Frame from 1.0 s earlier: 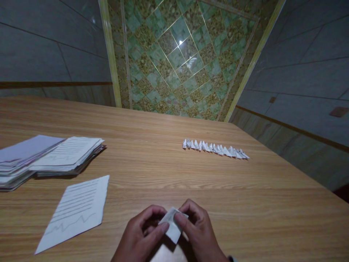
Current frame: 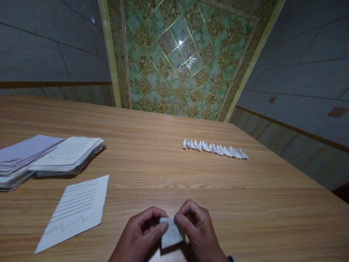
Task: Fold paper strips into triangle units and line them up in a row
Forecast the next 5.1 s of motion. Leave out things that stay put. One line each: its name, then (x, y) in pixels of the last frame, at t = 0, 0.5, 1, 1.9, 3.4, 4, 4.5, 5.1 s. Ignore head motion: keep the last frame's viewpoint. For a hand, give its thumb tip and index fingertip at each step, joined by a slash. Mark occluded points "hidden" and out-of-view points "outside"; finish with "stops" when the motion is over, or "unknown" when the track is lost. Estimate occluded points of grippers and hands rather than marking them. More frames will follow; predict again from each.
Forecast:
small folded white paper piece: (171, 232) (171, 230) (170, 234) (168, 228) (168, 230) (165, 240) (165, 239) (166, 236)
left hand: (170, 220)/(167, 229) (169, 221)/(169, 228) (171, 226)/(173, 235) (165, 216)/(165, 231) (164, 238)/(165, 230) (154, 248)/(155, 248) (156, 238)/(156, 245) (154, 229)/(152, 236)
right hand: (175, 216)/(180, 226) (171, 221)/(175, 229) (171, 222)/(176, 232) (171, 220)/(175, 227) (171, 222)/(176, 232) (166, 251)/(171, 244) (172, 240)/(171, 243) (176, 229)/(175, 233)

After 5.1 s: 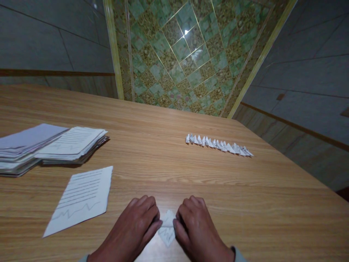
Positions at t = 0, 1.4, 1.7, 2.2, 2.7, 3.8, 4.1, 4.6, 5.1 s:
small folded white paper piece: (168, 227) (168, 227) (166, 227) (164, 228) (167, 228) (171, 221) (171, 216) stops
left hand: (157, 219)/(155, 226) (165, 221)/(172, 211) (162, 219)/(173, 206) (161, 220)/(166, 200) (166, 226)/(166, 226) (167, 218)/(164, 223) (165, 227)/(169, 222) (163, 222)/(162, 229) (161, 218)/(161, 224)
right hand: (178, 220)/(178, 225) (179, 223)/(178, 221) (179, 225)/(174, 224) (173, 218)/(171, 230) (167, 224)/(175, 233) (172, 224)/(177, 226) (177, 216)/(176, 227) (173, 223)/(175, 227) (176, 217)/(179, 221)

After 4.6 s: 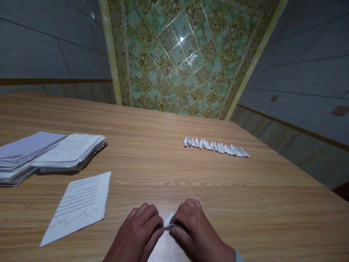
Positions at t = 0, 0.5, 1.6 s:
left hand: (162, 227)/(161, 234) (160, 223)/(160, 229) (165, 216)/(167, 225)
right hand: (172, 228)/(174, 232) (175, 222)/(178, 225) (167, 217)/(174, 224)

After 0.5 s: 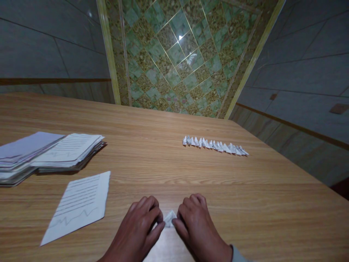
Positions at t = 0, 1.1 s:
left hand: (160, 221)/(160, 227) (165, 214)/(167, 223)
right hand: (175, 220)/(178, 223) (167, 215)/(174, 222)

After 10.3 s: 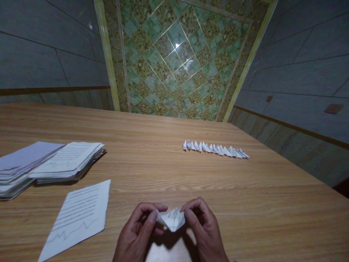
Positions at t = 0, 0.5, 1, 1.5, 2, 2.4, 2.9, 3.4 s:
small folded white paper piece: (172, 219) (166, 219) (171, 219) (169, 216) (164, 209) (158, 206) (160, 174) (145, 194)
left hand: (158, 208)/(159, 214) (156, 209)/(152, 216) (165, 214)/(157, 216) (165, 212)/(157, 197) (160, 205)/(156, 194) (154, 199)/(153, 194) (137, 188)/(139, 183) (148, 193)/(147, 197)
right hand: (188, 208)/(184, 215) (182, 227)/(173, 234) (178, 227)/(181, 233) (173, 222)/(176, 227) (176, 212)/(171, 206) (172, 209)/(169, 213) (168, 180)/(168, 180) (151, 204)/(152, 200)

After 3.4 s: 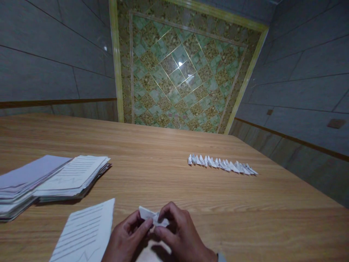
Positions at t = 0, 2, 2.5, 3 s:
small folded white paper piece: (153, 218) (186, 156) stops
loose white sheet with lines and zigzag: (85, 238) hidden hidden (39, 235)
right hand: (159, 229)/(160, 225) (185, 162)/(189, 159) unknown

